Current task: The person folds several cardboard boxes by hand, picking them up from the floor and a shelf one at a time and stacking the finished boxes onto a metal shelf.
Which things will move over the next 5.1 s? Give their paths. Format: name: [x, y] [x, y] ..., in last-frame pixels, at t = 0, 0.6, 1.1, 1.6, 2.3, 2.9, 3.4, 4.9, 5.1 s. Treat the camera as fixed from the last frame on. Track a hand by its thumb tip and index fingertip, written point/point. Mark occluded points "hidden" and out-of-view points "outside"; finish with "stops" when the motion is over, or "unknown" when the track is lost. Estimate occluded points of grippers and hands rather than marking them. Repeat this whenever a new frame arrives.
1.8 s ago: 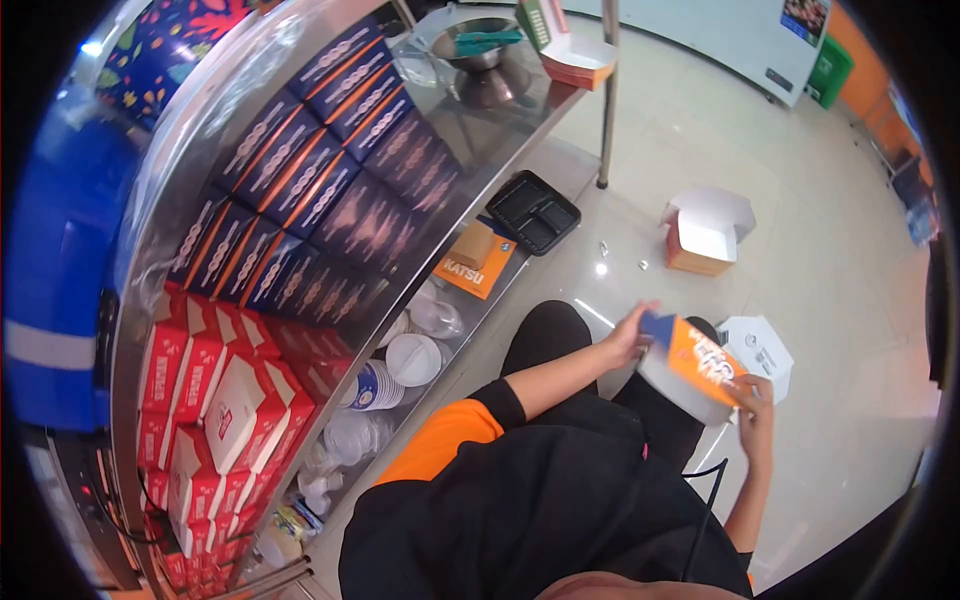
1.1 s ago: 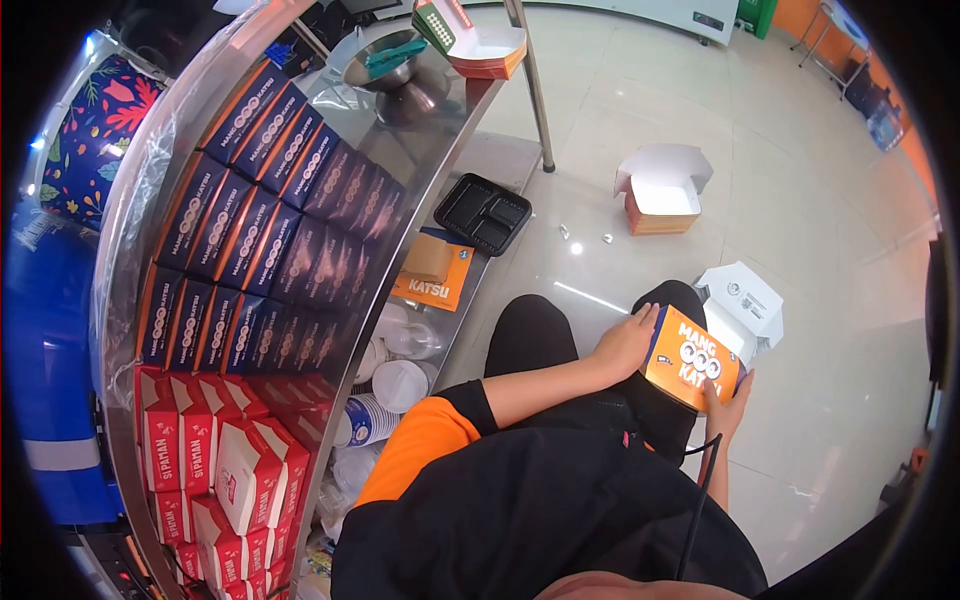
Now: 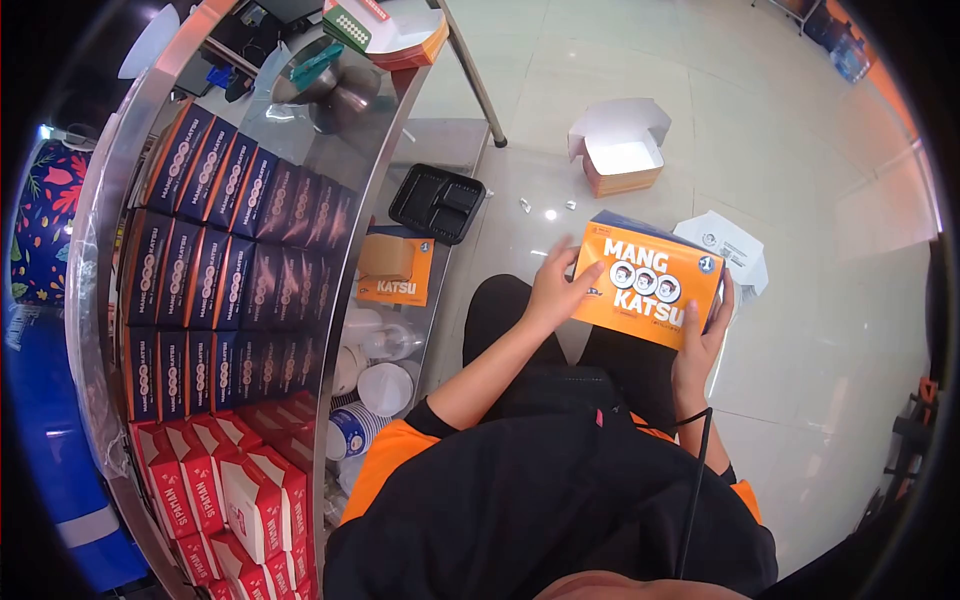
orange and blue Mang Katsu box: [646, 280] [623, 269] [624, 273] [587, 275] [517, 253] [561, 241] [590, 247] [691, 340] [693, 339]
stack of open orange boxes with white insides: [621, 150] [621, 150] [621, 150] [621, 150] [629, 188] [635, 193] stops
left hand: [600, 263]/[592, 255] [576, 251]/[555, 212] [577, 268]/[560, 230] [522, 261]/[528, 241] [466, 249]/[481, 248] [524, 253]/[483, 219] [561, 274]/[499, 215] [657, 379]/[695, 313] [662, 369]/[700, 319]
right hand: [693, 301]/[722, 271] [671, 300]/[709, 265] [671, 303]/[708, 265] [664, 282]/[665, 250] [607, 219]/[611, 220] [609, 236]/[633, 207] [653, 259]/[659, 231] [691, 383]/[709, 325] [691, 383]/[704, 325]

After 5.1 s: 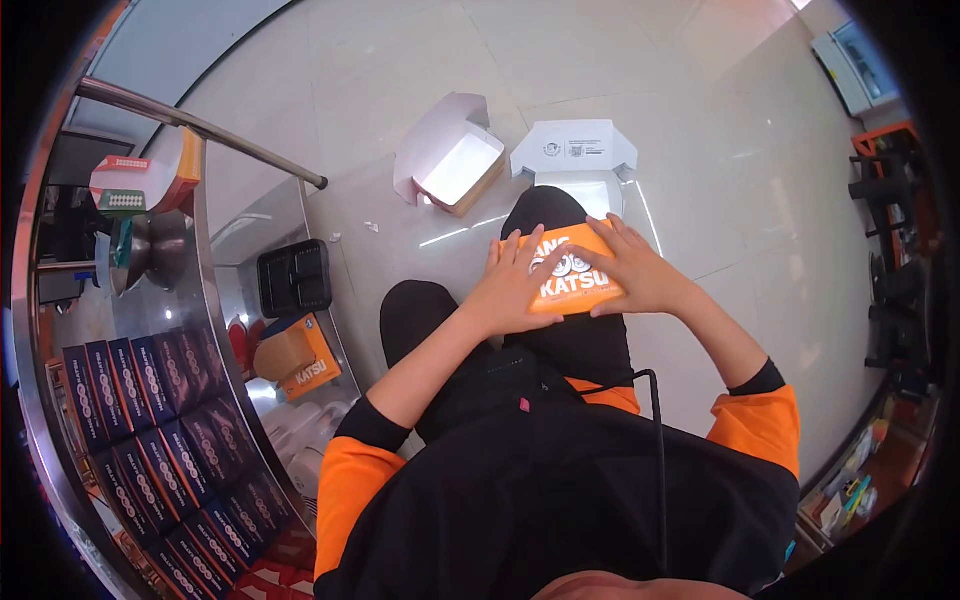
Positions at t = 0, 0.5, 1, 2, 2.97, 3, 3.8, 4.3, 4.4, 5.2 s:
orange and blue Mang Katsu box: [570, 270] [563, 257] [571, 254] [569, 259] [562, 269] [562, 268] [411, 256] [204, 492] [221, 521] [244, 538]
left hand: [557, 317]/[566, 246] [554, 299]/[568, 253] [556, 300]/[571, 256] [553, 302]/[570, 261] [551, 314]/[568, 275] [551, 314]/[568, 275] [411, 329]/[366, 285] [242, 502]/[202, 509] [250, 528]/[214, 531] [261, 539]/[234, 543]
right hand: [594, 314]/[572, 250] [594, 291]/[578, 266] [600, 301]/[585, 290] [577, 321]/[571, 310] [631, 290]/[619, 280] [632, 289]/[620, 280] [486, 215]/[478, 185] [349, 282]/[329, 241] [428, 204]/[417, 179] [624, 177]/[620, 159]

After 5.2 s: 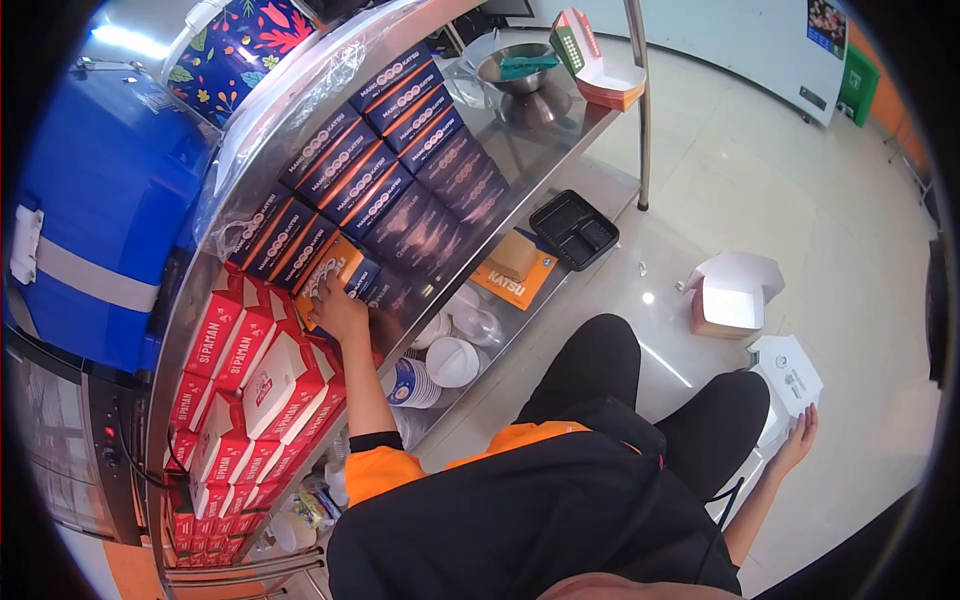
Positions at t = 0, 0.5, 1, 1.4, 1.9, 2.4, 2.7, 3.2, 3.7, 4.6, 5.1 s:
stack of open blue boxes with white insides: [786, 390] [786, 390] [786, 390] [786, 390] [786, 390] [765, 394] [773, 383] [755, 396] [747, 383] stops
left hand: [349, 299]/[330, 272] [487, 257]/[482, 221] [663, 358]/[673, 328] [681, 348]/[684, 318] [543, 344]/[531, 317] [518, 359]/[516, 346] [587, 383]/[593, 370] [621, 378]/[630, 361] [632, 376]/[641, 358] stops
right hand: [805, 417]/[812, 406] [724, 518]/[737, 522] [696, 531]/[712, 539] [689, 537]/[706, 546] [697, 532]/[708, 544] [777, 431]/[771, 439] [777, 433]/[789, 433] [771, 430]/[772, 434] [767, 431]/[772, 436] [753, 433]/[757, 437] [767, 429]/[770, 427]

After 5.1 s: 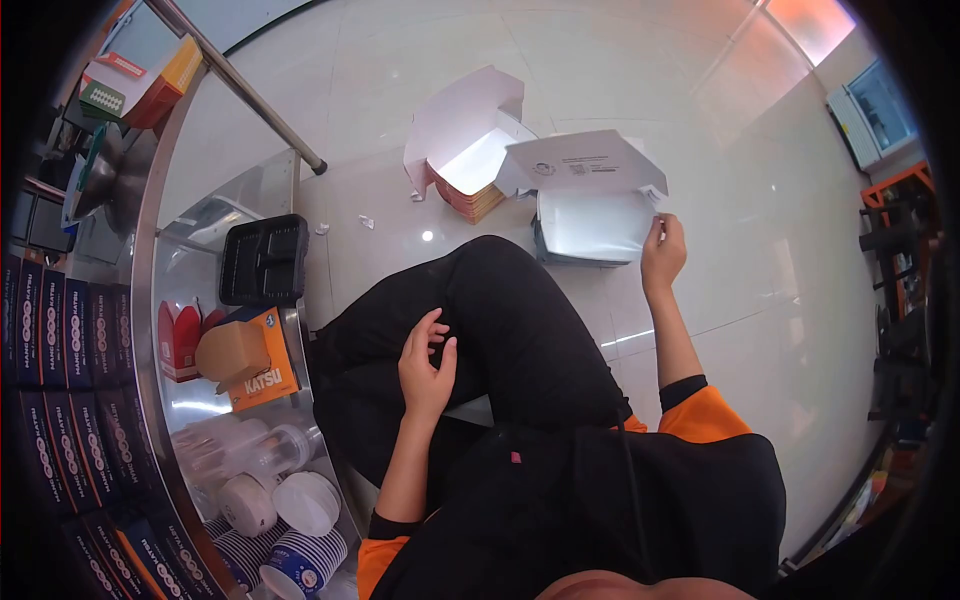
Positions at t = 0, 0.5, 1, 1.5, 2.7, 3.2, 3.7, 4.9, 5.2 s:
orange and blue Mang Katsu box: [588, 202] [399, 342] [351, 343] [341, 367] [318, 393] [348, 438] [370, 461] [359, 434] [358, 432]
left hand: [449, 340]/[438, 311] [422, 319]/[418, 288] [357, 316]/[370, 333] [372, 341]/[361, 339] [355, 444]/[302, 446] [305, 489]/[287, 466] [398, 492]/[362, 474] [337, 462]/[320, 465] [332, 455]/[306, 448]
right hand: [657, 221]/[657, 217] [464, 338]/[450, 339] [405, 360]/[387, 294] [389, 367]/[366, 317] [370, 358]/[353, 322] [377, 360]/[371, 332] [398, 433]/[379, 382] [378, 404]/[371, 355] [371, 402]/[363, 351]

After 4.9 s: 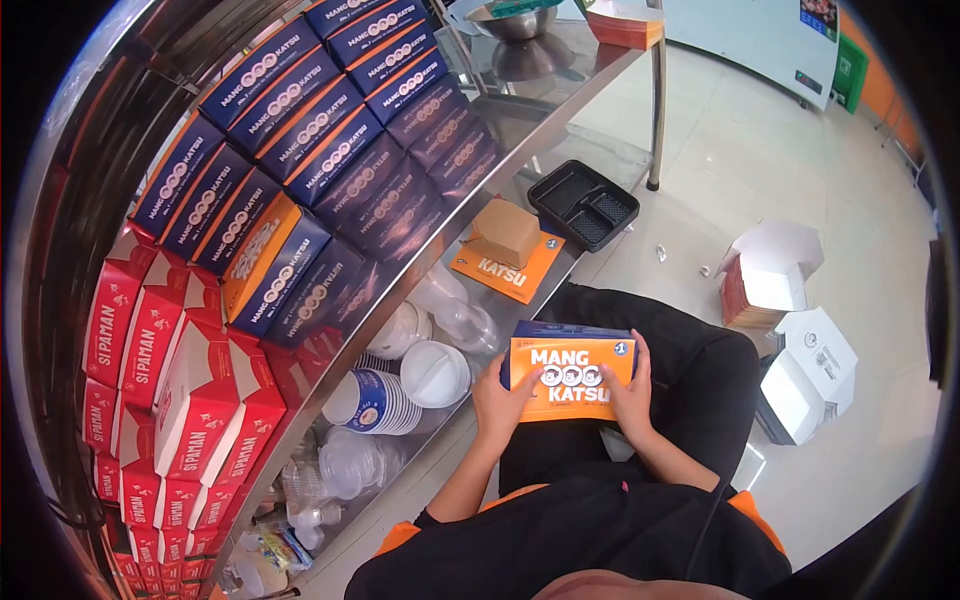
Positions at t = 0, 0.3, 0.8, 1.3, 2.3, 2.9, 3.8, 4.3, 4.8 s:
orange and blue Mang Katsu box: [571, 372] [569, 370] [584, 361] [601, 330] [562, 373] [554, 361] [556, 355] [543, 349] [553, 343]
left hand: [541, 372]/[514, 362] [533, 365]/[510, 342] [538, 360]/[515, 326] [553, 342]/[520, 298] [548, 420]/[558, 351] [538, 406]/[562, 370] [543, 395]/[565, 353] [546, 385]/[554, 342] [548, 375]/[560, 335]
right hand: [605, 367]/[633, 335] [605, 362]/[631, 327] [628, 342]/[643, 314] [657, 335]/[675, 305] [587, 411]/[570, 357] [585, 403]/[569, 372] [589, 403]/[577, 394] [577, 385]/[568, 375] [544, 421]/[537, 406]

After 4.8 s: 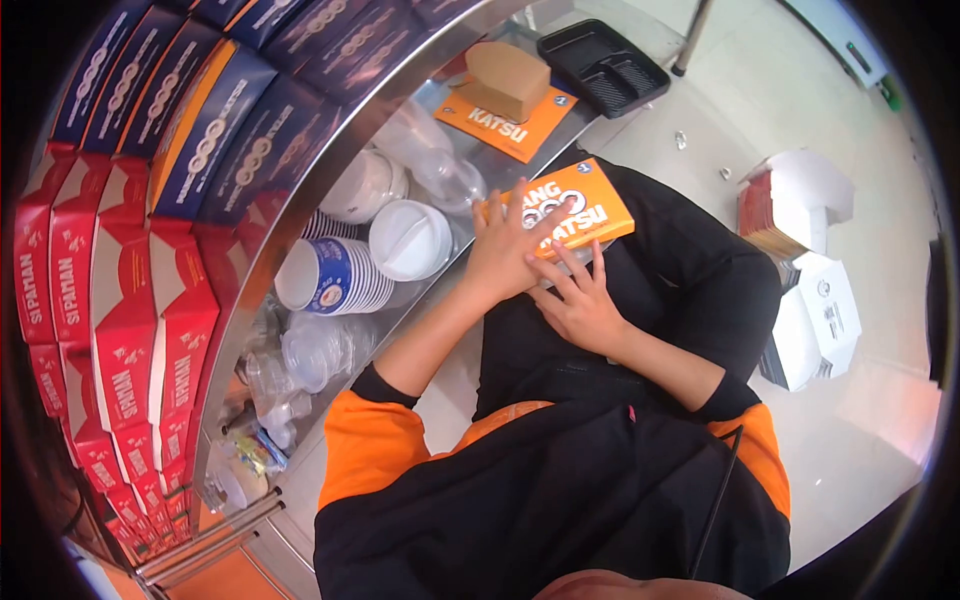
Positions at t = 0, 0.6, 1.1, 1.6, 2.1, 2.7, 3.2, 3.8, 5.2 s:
orange and blue Mang Katsu box: [562, 213] [552, 229] [564, 210] [696, 146] outside outside outside outside outside
orange and blue Mang Katsu box: hidden hidden hidden hidden hidden [808, 321] [805, 318] [821, 348] [565, 250]
left hand: [552, 252]/[574, 204] [551, 282]/[570, 233] [558, 304]/[585, 267] [641, 198]/[717, 216] [295, 1]/outside [291, 7]/outside outside [622, 197]/[617, 145] [490, 212]/[493, 186]
right hand: [543, 307]/[537, 289] [621, 273]/[627, 261] [618, 257]/[613, 226] [744, 243]/[770, 206] [821, 234]/[851, 219] [801, 365]/[818, 369] [806, 373]/[806, 374] [829, 401]/[830, 403] [672, 260]/[646, 249]

